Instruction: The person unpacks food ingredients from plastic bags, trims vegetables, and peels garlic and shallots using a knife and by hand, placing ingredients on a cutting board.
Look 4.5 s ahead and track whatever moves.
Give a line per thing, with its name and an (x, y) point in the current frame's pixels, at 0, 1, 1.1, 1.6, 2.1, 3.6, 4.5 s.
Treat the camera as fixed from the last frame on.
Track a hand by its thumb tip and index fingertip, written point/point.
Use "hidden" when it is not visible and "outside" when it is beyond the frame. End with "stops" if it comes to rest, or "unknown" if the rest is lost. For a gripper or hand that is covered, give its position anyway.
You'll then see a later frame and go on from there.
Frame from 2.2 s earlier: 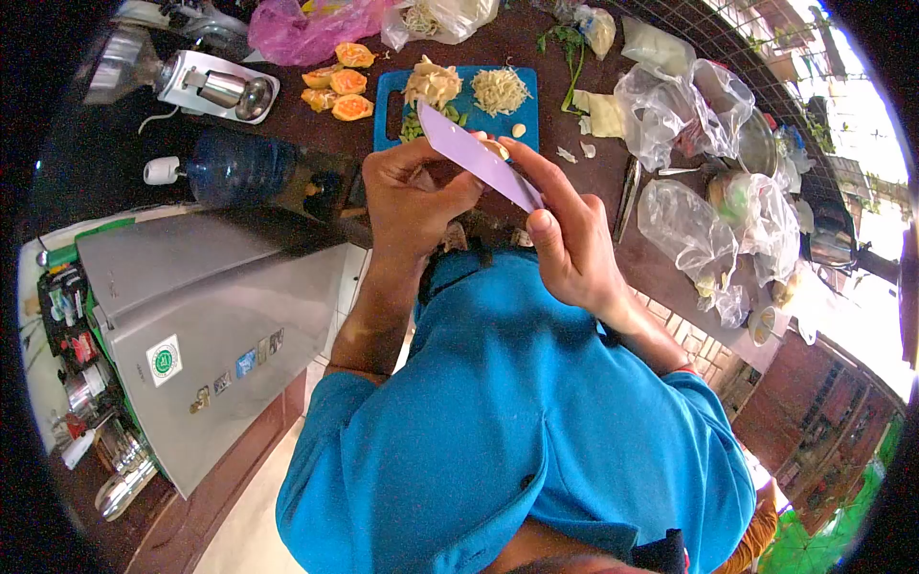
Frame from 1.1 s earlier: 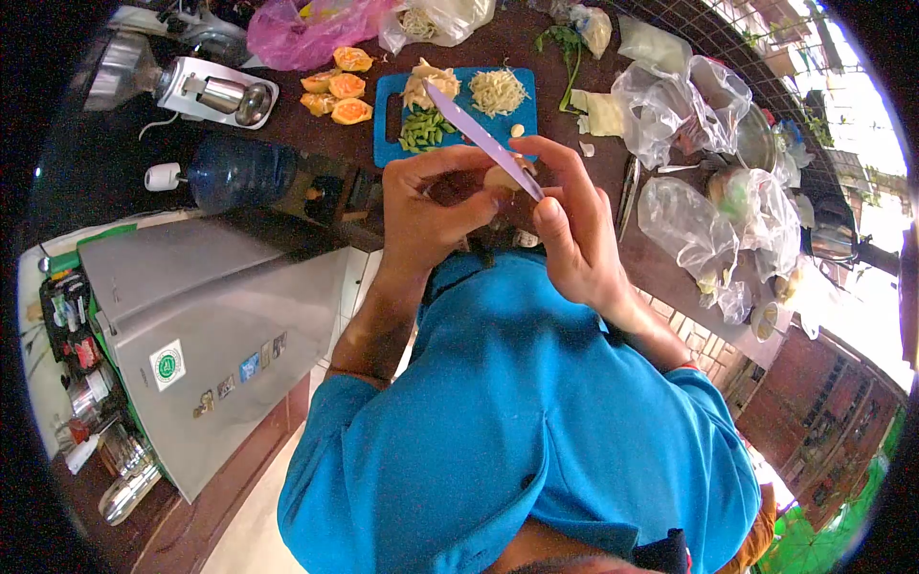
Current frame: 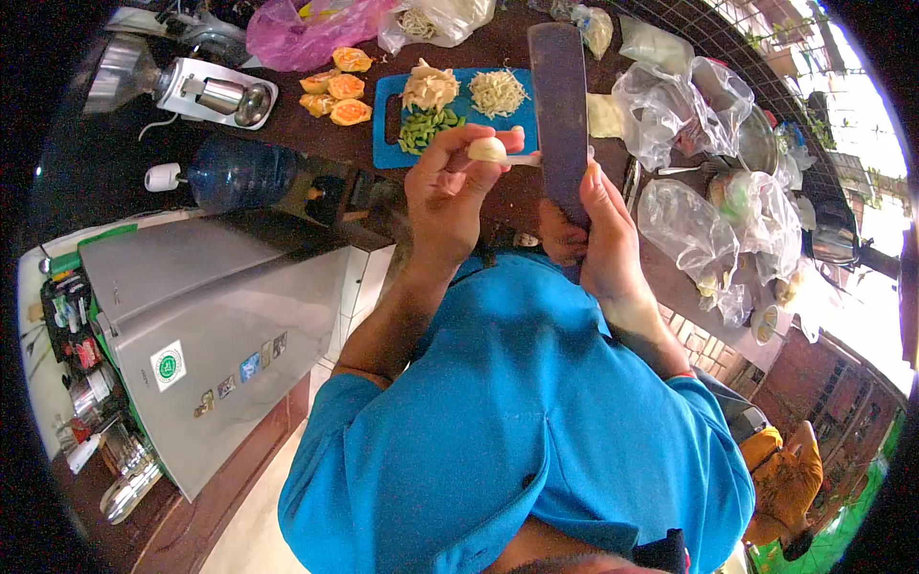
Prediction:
purple kitchen knife: (563, 132) (585, 141) (557, 140) (481, 152) (371, 215) (312, 272) (314, 274)
garlic clove: (487, 149) (520, 158) (521, 156) (464, 160) (353, 251) (329, 296) (330, 293)
left hand: (497, 157)/(490, 129) (507, 148)/(527, 152) (509, 146)/(529, 150) (483, 177)/(475, 147) (370, 266)/(355, 243) (341, 308)/(329, 292) (344, 306)/(335, 298)
right hand: (590, 162)/(546, 160) (616, 160)/(573, 145) (600, 178)/(559, 162) (529, 182)/(490, 162) (396, 225)/(382, 226) (323, 271)/(326, 274) (340, 277)/(335, 279)

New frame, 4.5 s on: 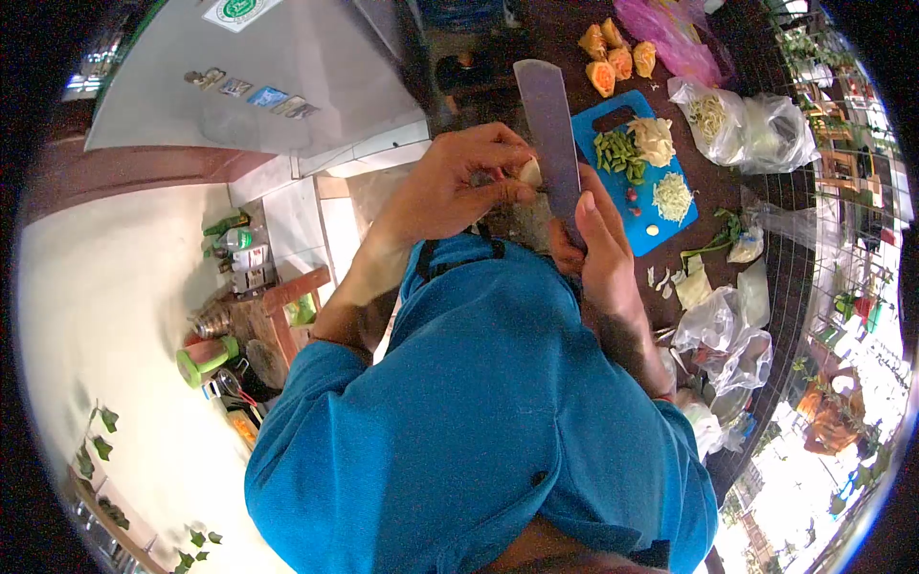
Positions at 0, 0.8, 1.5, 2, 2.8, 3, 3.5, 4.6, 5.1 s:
purple kitchen knife: (553, 151) (600, 145) (589, 152) (606, 163) (631, 185) (628, 181) (639, 183) (682, 216) (715, 246)
garlic clove: (530, 174) (542, 166) (557, 168) (577, 182) (602, 195) (601, 195) (611, 196) (647, 222) (644, 239)
left hand: (528, 197)/(523, 179) (538, 176)/(550, 161) (543, 165)/(553, 151) (555, 182)/(575, 171) (582, 207)/(607, 177) (581, 208)/(610, 180) (586, 208)/(623, 182) (628, 229)/(652, 210) (624, 253)/(639, 219)
right hand: (582, 190)/(549, 173) (629, 176)/(583, 158) (613, 196)/(577, 174) (631, 212)/(592, 190) (657, 245)/(627, 192) (652, 245)/(619, 195) (661, 238)/(624, 197) (689, 261)/(652, 226) (651, 248)/(647, 239)

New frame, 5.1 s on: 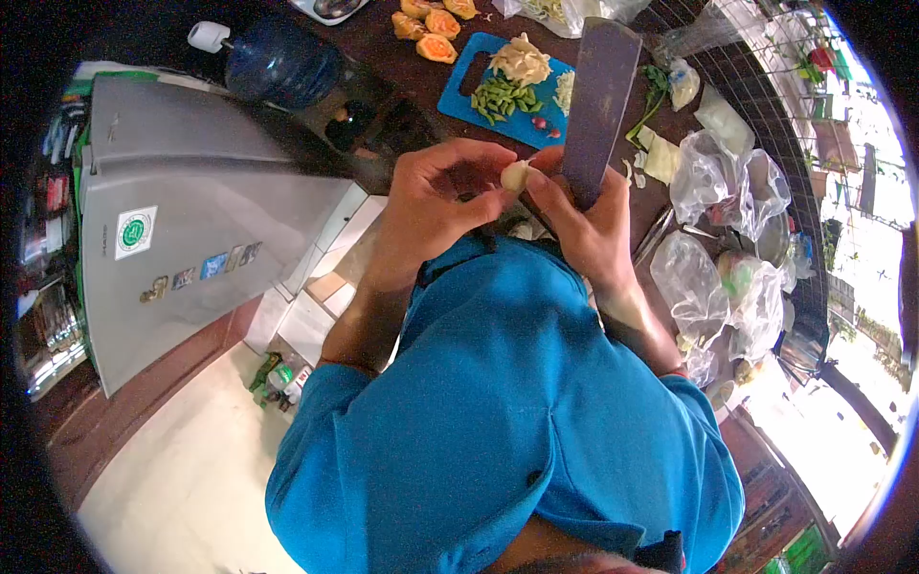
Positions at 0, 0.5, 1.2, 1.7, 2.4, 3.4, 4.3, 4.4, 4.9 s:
purple kitchen knife: (596, 122) (594, 119) (609, 117) (667, 139) hidden (616, 207) (658, 183) (668, 187) (689, 196)
garlic clove: (514, 177) (514, 183) (529, 179) (538, 153) (559, 150) (573, 129) stops
left hand: (516, 200)/(509, 157) (519, 192)/(524, 166) (535, 190)/(546, 155) (546, 161)/(555, 134) (570, 157)/(565, 145) (568, 139)/(569, 131) (635, 184)/(655, 178) (643, 187)/(660, 179) (676, 211)/(661, 184)
right hand: (529, 179)/(526, 170) (539, 173)/(532, 177) (549, 165)/(542, 177) (606, 161)/(599, 163) (633, 192)/(642, 191) (611, 238)/(638, 219) (672, 237)/(690, 197) (701, 252)/(690, 199) (710, 262)/(705, 205)

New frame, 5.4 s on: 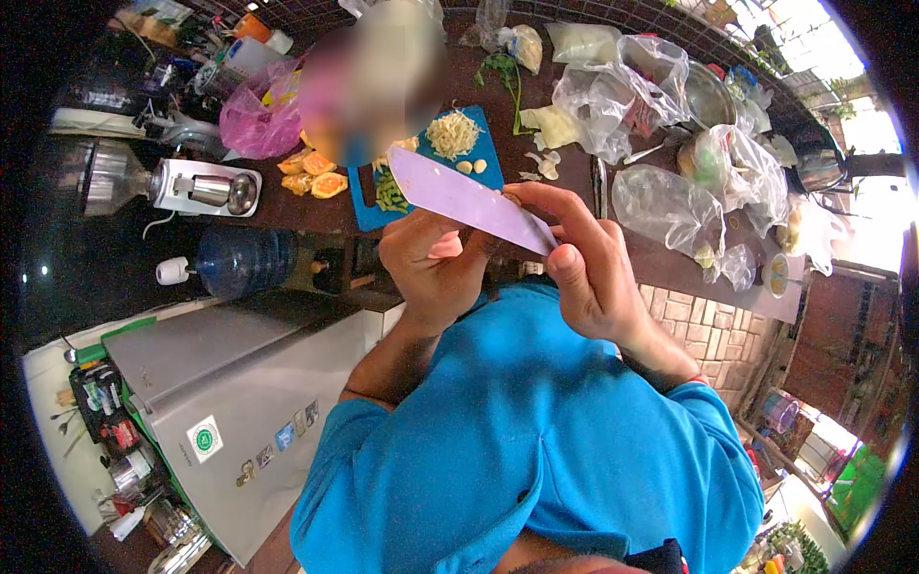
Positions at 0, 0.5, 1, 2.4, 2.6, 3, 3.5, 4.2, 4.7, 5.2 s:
purple kitchen knife: (478, 205) (479, 201) (491, 165) (727, 307) (760, 322) (781, 315) (813, 339) (836, 299) (837, 295) (838, 286)
papery garlic peels: (543, 165) (543, 165) (543, 165) (661, 214) (714, 249) (748, 216) (832, 231) hidden hidden hidden
clear plastic bag of food scraps: (808, 230) (808, 230) (808, 230) (808, 230) (808, 230) (808, 230) (808, 230) (808, 230) (816, 236) (844, 238)
left hand: (496, 210)/(489, 210) (496, 213)/(491, 203) (499, 214)/(495, 192) (662, 216)/(664, 213) (715, 250)/(720, 247) (752, 224)/(753, 213) (838, 241)/(836, 237) (825, 236)/(829, 233) (824, 266)/(830, 257) (863, 237)/(865, 238)
right hand: (560, 256)/(520, 186) (541, 246)/(521, 200) (533, 202)/(510, 202) (733, 326)/(710, 313) (765, 337)/(746, 326) (786, 329)/(769, 317) (815, 352)/(802, 335) (839, 311)/(829, 301) (840, 305)/(830, 296) (841, 300)/(828, 290)

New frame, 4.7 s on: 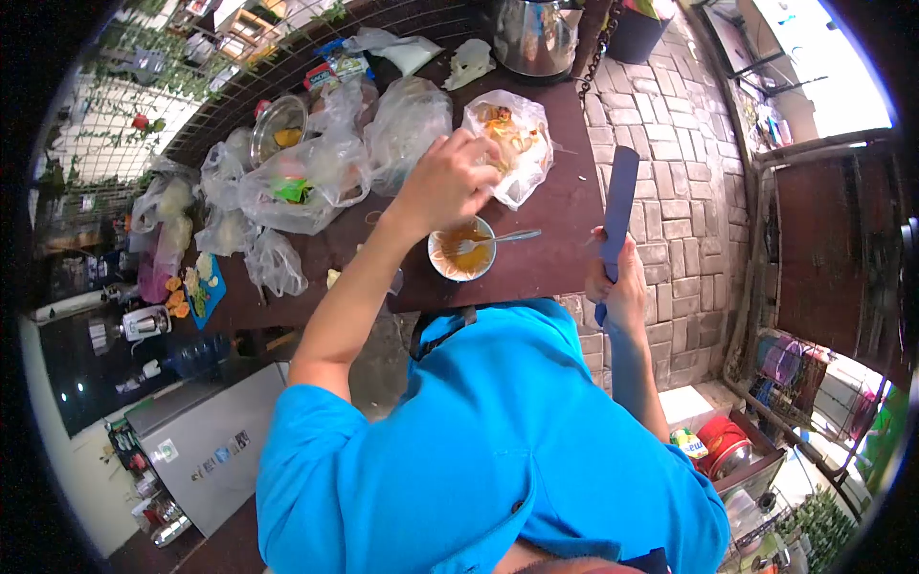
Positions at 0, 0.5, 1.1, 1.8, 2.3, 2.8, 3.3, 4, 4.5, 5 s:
purple kitchen knife: (617, 220) (615, 200) (352, 307) (213, 307) (172, 301) (158, 311) (164, 316) (165, 306) (174, 306) (183, 305)
clear plastic bag of food scraps: (511, 145) (493, 117) (266, 375) (202, 307) (196, 297) (196, 307) stops
left hand: (493, 197)/(505, 171) (450, 87)/(461, 80) (233, 385)/(230, 379) (185, 330)/(185, 325) (178, 321)/(180, 320) (174, 330)/(168, 320) (172, 324)/(173, 317) (175, 318)/(171, 310) (179, 321)/(181, 313) (179, 323)/(182, 316)
right hand: (633, 239)/(595, 231) (630, 226)/(595, 219) (371, 324)/(359, 316) (215, 319)/(224, 315) (173, 312)/(181, 310) (159, 321)/(166, 319) (164, 327)/(171, 322) (169, 315)/(173, 317) (182, 317)/(189, 305) (187, 331)/(192, 318)

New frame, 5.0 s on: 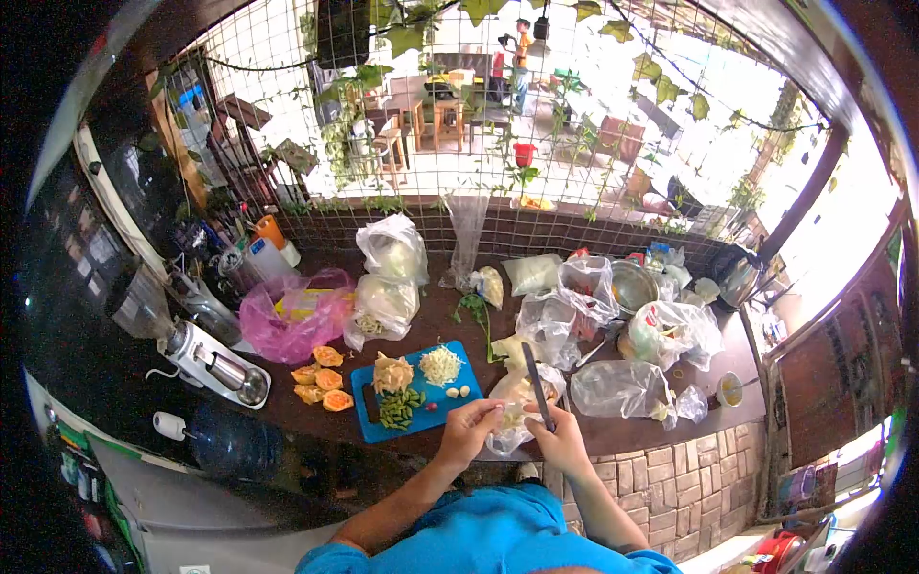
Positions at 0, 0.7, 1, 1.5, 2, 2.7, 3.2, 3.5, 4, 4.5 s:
purple kitchen knife: (537, 387) (558, 391) (567, 382) (599, 378) (586, 379) (564, 381) (540, 369) (547, 367) (557, 368) (563, 372)
small red shallot: (500, 409) (521, 403) (531, 399) (551, 393) (567, 397) (542, 404) (537, 396) stops
left hand: (500, 411)/(505, 404) (520, 430)/(522, 419) (526, 422)/(529, 409) (553, 398)/(545, 385) (568, 405)/(562, 389) (541, 410)/(537, 392) (538, 405)/(533, 387) (534, 402)/(532, 385) (527, 400)/(537, 384) (530, 393)/(545, 380)
right hand: (525, 426)/(527, 413) (539, 428)/(528, 408) (556, 416)/(537, 399) (628, 391)/(581, 380) (613, 404)/(571, 394) (592, 407)/(548, 397) (572, 411)/(550, 394) (571, 406)/(547, 393) (577, 405)/(553, 391) (579, 407)/(557, 394)

